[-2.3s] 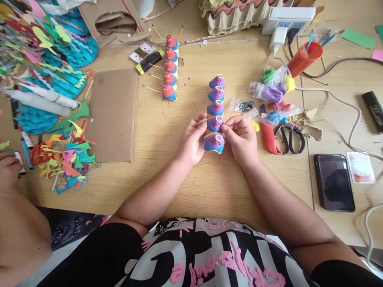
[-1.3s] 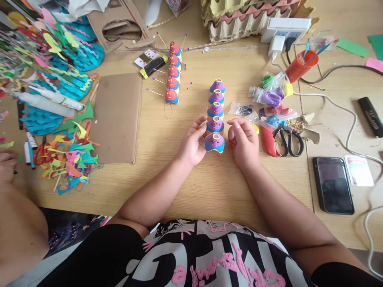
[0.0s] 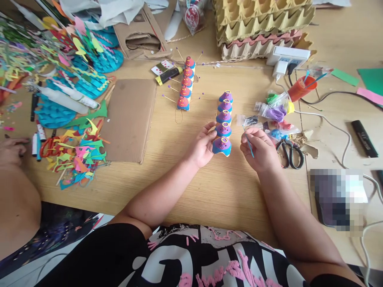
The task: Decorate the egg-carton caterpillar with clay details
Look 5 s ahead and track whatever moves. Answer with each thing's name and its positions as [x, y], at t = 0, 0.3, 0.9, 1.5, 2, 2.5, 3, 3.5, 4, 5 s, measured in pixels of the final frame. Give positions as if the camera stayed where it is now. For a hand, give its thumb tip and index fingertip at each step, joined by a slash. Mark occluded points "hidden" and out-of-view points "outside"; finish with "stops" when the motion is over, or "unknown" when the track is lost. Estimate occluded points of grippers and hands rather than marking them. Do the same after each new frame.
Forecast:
thin blue sculpting tool: [250, 147] [250, 135] [243, 143] [243, 151] [246, 144] stops
right hand: [246, 134]/[248, 132] [250, 132]/[251, 136] [230, 147]/[233, 147] [223, 153]/[229, 152] [232, 143]/[234, 147] stops

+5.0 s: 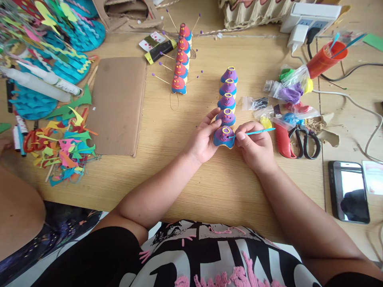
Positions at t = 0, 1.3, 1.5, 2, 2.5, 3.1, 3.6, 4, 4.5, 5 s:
right hand: [236, 133]/[239, 136] [235, 134]/[238, 137] [238, 132]/[240, 135] [234, 134]/[239, 138] [236, 135]/[240, 138] [232, 139]/[241, 142] [229, 143]/[239, 144] [227, 143]/[239, 144] [230, 141]/[240, 144] [229, 140]/[239, 144]

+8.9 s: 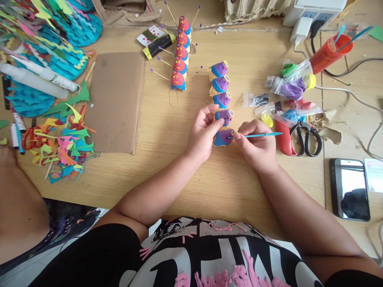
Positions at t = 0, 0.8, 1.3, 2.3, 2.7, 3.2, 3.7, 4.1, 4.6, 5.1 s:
purple and blue egg-carton caterpillar: [221, 103] [221, 103] [226, 104] [230, 107] [230, 107] [230, 107] [230, 109] [231, 109] [231, 107] [229, 106]
thin blue sculpting tool: [256, 136] [255, 136] [263, 125] [261, 123] [262, 123] [257, 123] [264, 119] [259, 121] stops
left hand: [226, 117]/[217, 107] [224, 118]/[217, 108] [228, 118]/[222, 109] [221, 117]/[226, 113] [217, 122]/[225, 115] [218, 123]/[226, 117] [222, 119]/[229, 117] [224, 117]/[225, 109] [225, 114]/[223, 107] [224, 109]/[221, 108]
right hand: [232, 134]/[241, 141] [231, 134]/[240, 140] [252, 119]/[258, 129] [248, 117]/[253, 127] [242, 117]/[249, 126] [238, 119]/[244, 128] [246, 111]/[249, 123] [245, 113]/[250, 123] stops

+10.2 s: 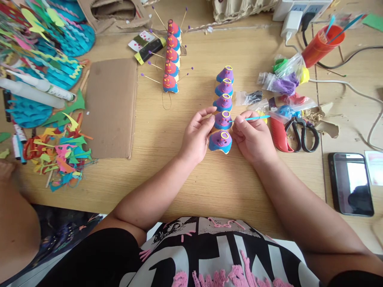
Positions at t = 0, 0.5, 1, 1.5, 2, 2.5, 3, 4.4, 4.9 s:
left hand: [216, 111]/[215, 109] [217, 111]/[214, 109] [217, 112]/[214, 110] [221, 118]/[215, 112] [223, 120]/[218, 114] stops
right hand: [238, 114]/[243, 123] [238, 114]/[242, 123] [243, 111]/[248, 121] [235, 119]/[241, 128] [230, 123]/[238, 129] stops

